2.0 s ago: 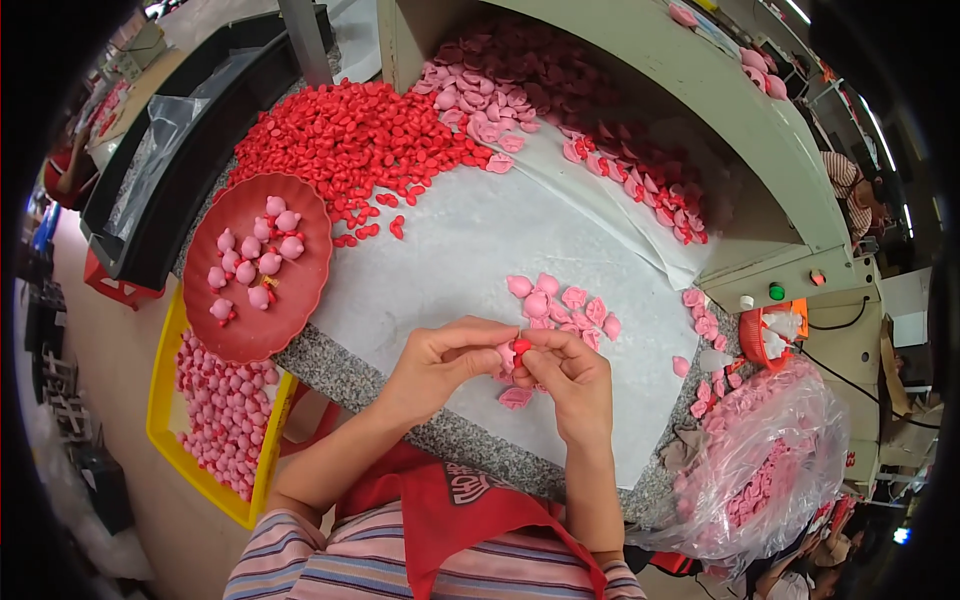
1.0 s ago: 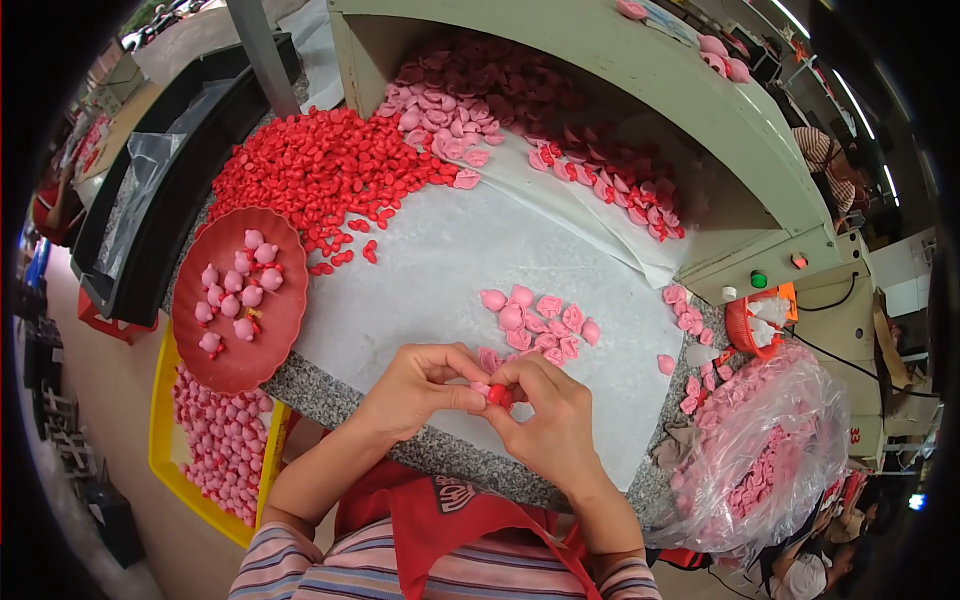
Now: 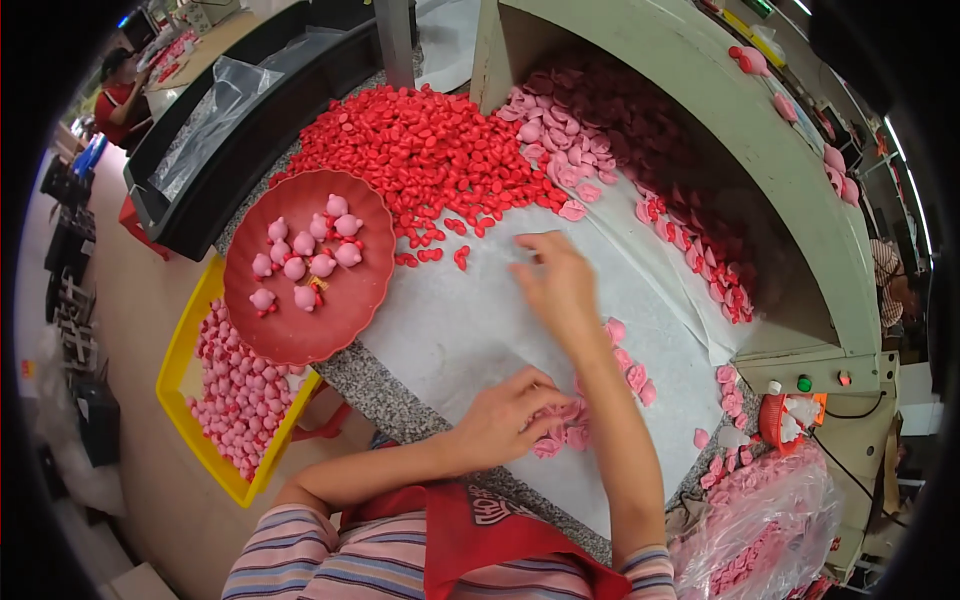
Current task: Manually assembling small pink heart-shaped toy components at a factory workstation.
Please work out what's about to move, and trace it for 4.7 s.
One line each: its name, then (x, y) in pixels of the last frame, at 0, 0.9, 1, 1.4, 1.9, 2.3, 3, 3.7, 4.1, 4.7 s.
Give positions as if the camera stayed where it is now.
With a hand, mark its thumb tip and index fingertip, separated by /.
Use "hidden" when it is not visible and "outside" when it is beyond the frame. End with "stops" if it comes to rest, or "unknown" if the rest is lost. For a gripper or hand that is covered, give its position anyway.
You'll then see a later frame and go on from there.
pink plastic toy shell: hidden (564, 320) (564, 339) (574, 402) (566, 424) (570, 420) (754, 295) hidden hidden hidden
small red plastic piece: (462, 256) (613, 388) (609, 392) (604, 414) (582, 430) (584, 429) (759, 301) hidden hidden hidden
pink plastic toy shell: (576, 329) (576, 329) (576, 329) (576, 329) (576, 329) (576, 329) (576, 329) (576, 329) (575, 351) (572, 396)
small red plastic piece: hidden hidden hidden hidden hidden hidden hidden hidden (639, 354) (588, 404)
left hand: (553, 415)/(563, 394) (557, 321)/(568, 306) (546, 329)/(561, 310) (561, 413)/(581, 373) (552, 436)/(579, 405) (562, 427)/(566, 406) (645, 371)/(651, 317) (515, 396)/(523, 384) (576, 333)/(589, 330) (570, 410)/(587, 376)
right hand: (518, 265)/(524, 241) (620, 387)/(606, 363) (613, 394)/(605, 365) (584, 421)/(598, 382) (569, 439)/(578, 415) (557, 433)/(581, 416) (752, 296)/(762, 292) (530, 233)/(531, 219) (632, 360)/(637, 347) (581, 417)/(591, 393)

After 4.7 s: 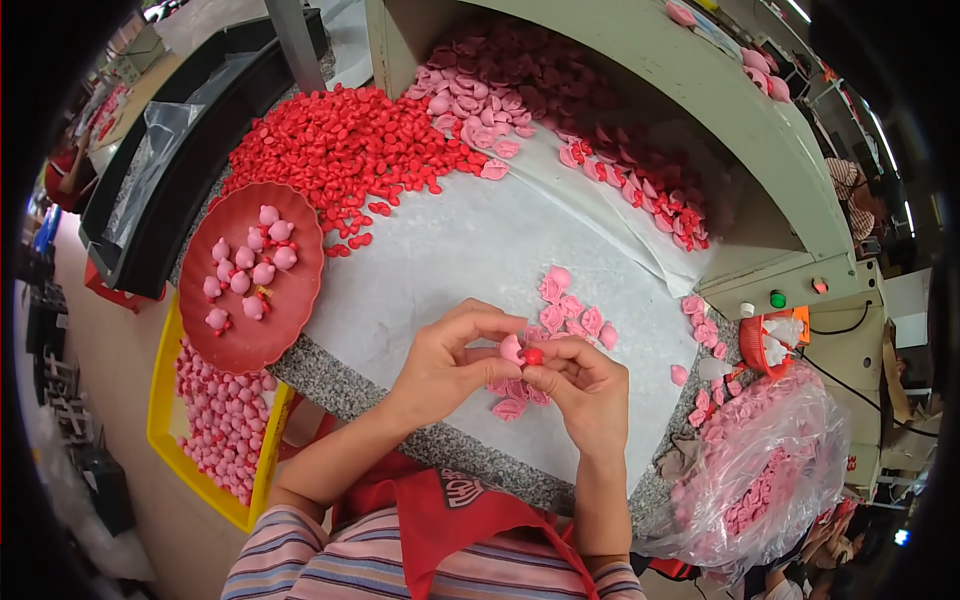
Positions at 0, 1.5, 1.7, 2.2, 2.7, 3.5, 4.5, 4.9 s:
pink plastic toy shell: (511, 349) (565, 271) hidden hidden hidden hidden hidden hidden
small red plastic piece: (533, 355) (579, 277) hidden hidden hidden hidden hidden hidden
pink plastic toy shell: (559, 276) (559, 276) (559, 276) (559, 276) (549, 292) (528, 322) (524, 337) (529, 353)
small red plastic piece: hidden hidden hidden hidden (626, 291) (535, 337) (541, 348) (544, 361)
left hand: (514, 365)/(523, 326) (567, 290)/(567, 274) (558, 288)/(557, 247) (510, 383)/(520, 366) (545, 278)/(566, 273) (517, 326)/(530, 307) (526, 344)/(529, 332) (523, 355)/(527, 347)
right hand: (529, 370)/(534, 344) (567, 272)/(580, 270) (659, 165)/(663, 155) (433, 192)/(442, 176) (626, 302)/(626, 278) (534, 347)/(539, 329) (516, 361)/(535, 344) (513, 378)/(535, 363)

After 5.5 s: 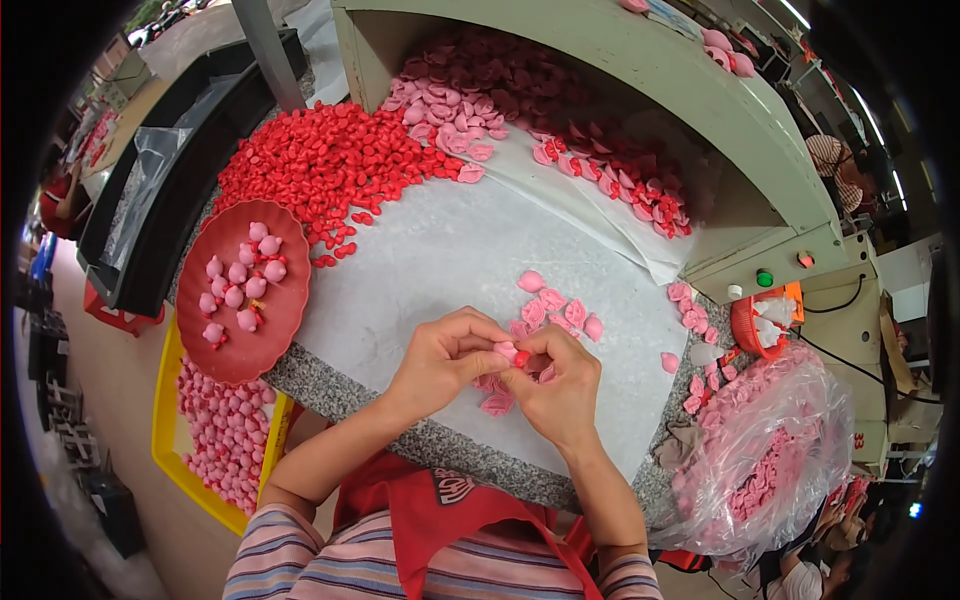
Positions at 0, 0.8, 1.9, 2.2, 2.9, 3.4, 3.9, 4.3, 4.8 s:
pink plastic toy shell: (506, 351) (557, 222) hidden hidden hidden hidden hidden hidden hidden
small red plastic piece: (521, 358) (574, 223) hidden hidden hidden hidden hidden hidden hidden
pink plastic toy shell: (470, 174) (470, 174) (480, 280) (452, 297) (444, 322) (457, 342) (472, 338) (485, 348) (490, 347)
small red plastic piece: hidden hidden hidden hidden (476, 318) (488, 324) (498, 333) (508, 344) (510, 344)
left hand: (498, 352)/(503, 336) (534, 270)/(527, 247) (474, 280)/(481, 263) (456, 304)/(456, 287) (441, 332)/(449, 311) (453, 350)/(459, 324) (470, 345)/(471, 324) (483, 352)/(488, 331) (488, 344)/(494, 327)
right hand: (500, 360)/(522, 346) (567, 226)/(575, 218) (498, 295)/(498, 276) (474, 208)/(482, 197) (493, 297)/(478, 295) (503, 311)/(486, 315) (489, 347)/(496, 324) (492, 367)/(508, 343) (489, 350)/(516, 338)

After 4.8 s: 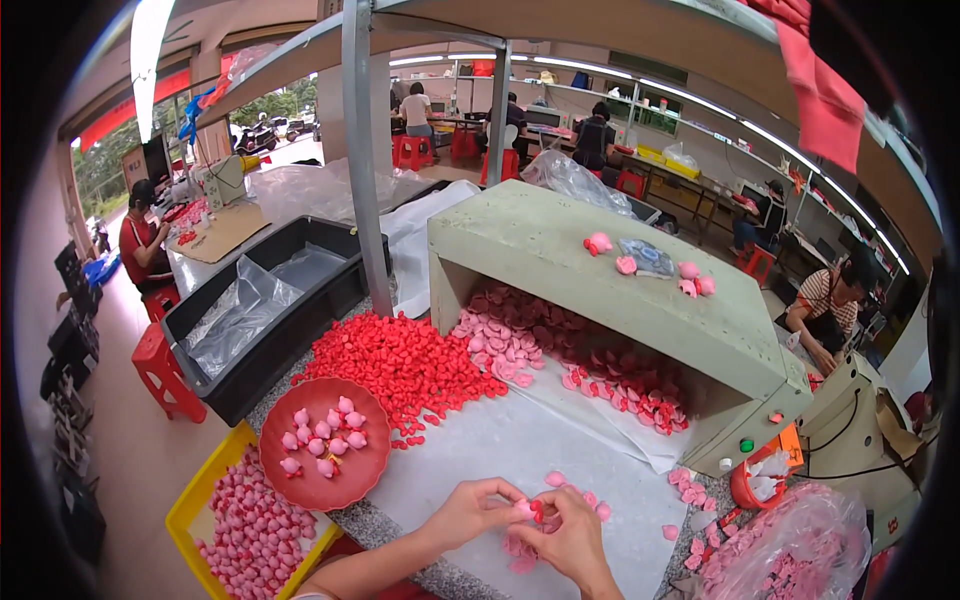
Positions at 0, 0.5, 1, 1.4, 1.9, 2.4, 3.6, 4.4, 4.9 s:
pink plastic toy shell: (522, 510) (536, 486) (531, 485) hidden hidden hidden hidden hidden hidden
small red plastic piece: (535, 511) (545, 490) (537, 490) hidden hidden hidden hidden hidden hidden
pink plastic toy shell: (555, 478) (555, 478) (555, 478) (555, 478) (516, 485) (451, 465) (490, 490) (499, 507) (509, 506)
small red plastic piece: hidden hidden hidden hidden hidden (499, 433) (509, 496) (518, 505) (525, 508)
left hand: (520, 510)/(525, 500) (531, 492)/(534, 479) (530, 484)/(531, 474) (545, 441)/(548, 422) (514, 491)/(525, 477) (444, 470)/(450, 444) (484, 497)/(497, 471) (493, 516)/(505, 499) (503, 510)/(509, 498)
right hand: (520, 515)/(540, 507) (527, 497)/(550, 492) (530, 486)/(542, 483) (622, 354)/(627, 344) (491, 402)/(494, 393) (506, 433)/(503, 434) (516, 503)/(509, 481) (519, 518)/(516, 498) (505, 519)/(522, 508)

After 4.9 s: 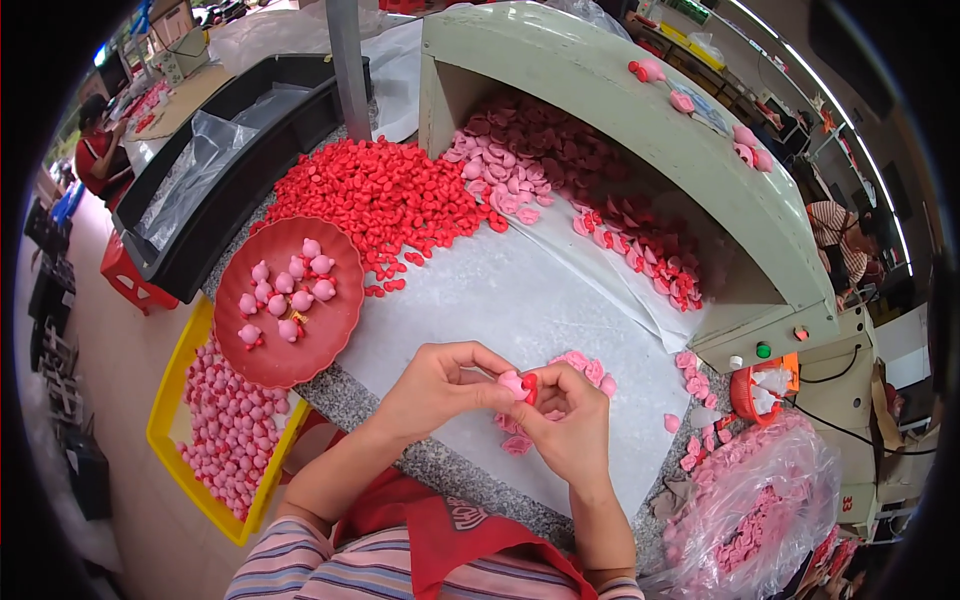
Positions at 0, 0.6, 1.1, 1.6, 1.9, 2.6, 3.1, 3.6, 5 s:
pink plastic toy shell: (511, 384) (518, 379) (560, 289) hidden hidden hidden hidden hidden hidden
small red plastic piece: (530, 387) (527, 383) (570, 292) hidden hidden hidden hidden hidden hidden
small red plastic piece: hidden hidden hidden hidden hidden (552, 398) (532, 396) (538, 417) (530, 407)
left hand: (504, 390)/(511, 373) (510, 387)/(512, 372) (543, 307)/(538, 290) (486, 371)/(487, 343) (476, 415)/(482, 394) (513, 407)/(521, 392) (510, 404)/(520, 389) (508, 425)/(519, 404) (510, 406)/(513, 397)
right hand: (504, 400)/(525, 386) (514, 387)/(533, 376) (566, 290)/(579, 281) (524, 239)/(532, 224) (448, 240)/(463, 231) (554, 405)/(554, 387) (535, 407)/(538, 380) (523, 438)/(535, 399) (517, 417)/(538, 401)

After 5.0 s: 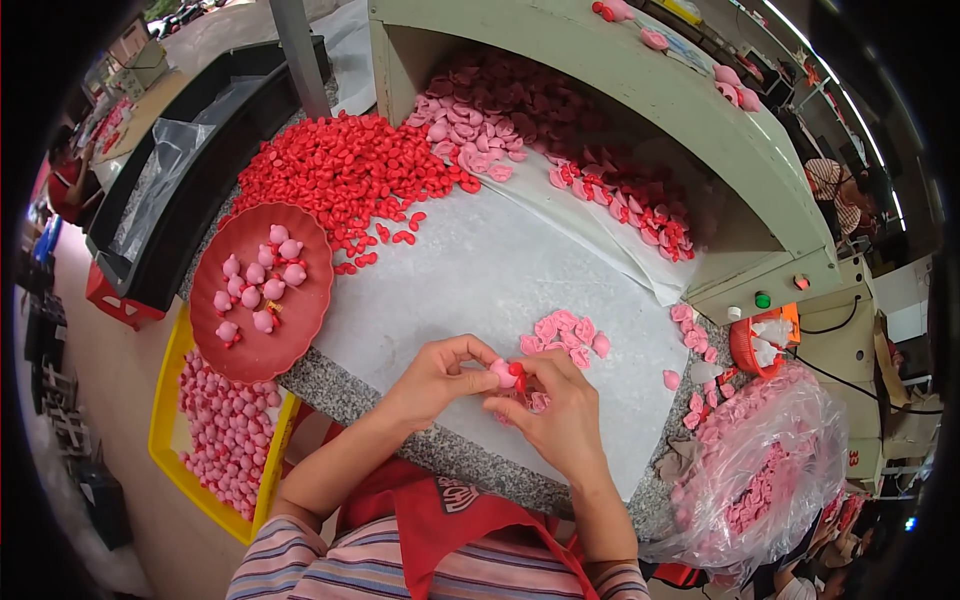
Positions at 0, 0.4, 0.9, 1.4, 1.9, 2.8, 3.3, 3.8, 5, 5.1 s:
small red plastic piece: (518, 375) (528, 370) (604, 170) hidden hidden hidden hidden hidden hidden hidden
pink plastic toy shell: hidden hidden hidden hidden (447, 328) (467, 333) (482, 340) (493, 336) (509, 331) (513, 325)
small red plastic piece: hidden hidden hidden hidden (474, 189) (484, 343) (496, 352) (512, 347) (524, 336) (528, 332)
left hand: (496, 376)/(499, 365) (510, 374)/(508, 361) (599, 173)/(598, 165) (565, 314)/(572, 301) (457, 332)/(460, 320) (467, 350)/(471, 309) (482, 350)/(489, 328) (490, 344)/(492, 331) (512, 335)/(509, 321) (516, 324)/(513, 310)
right hand: (505, 386)/(525, 367) (518, 374)/(526, 356) (597, 238)/(626, 204) (602, 312)/(607, 301) (478, 196)/(484, 184) (498, 336)/(484, 330) (491, 378)/(490, 346) (489, 363)/(511, 348) (510, 345)/(527, 325) (513, 337)/(531, 321)

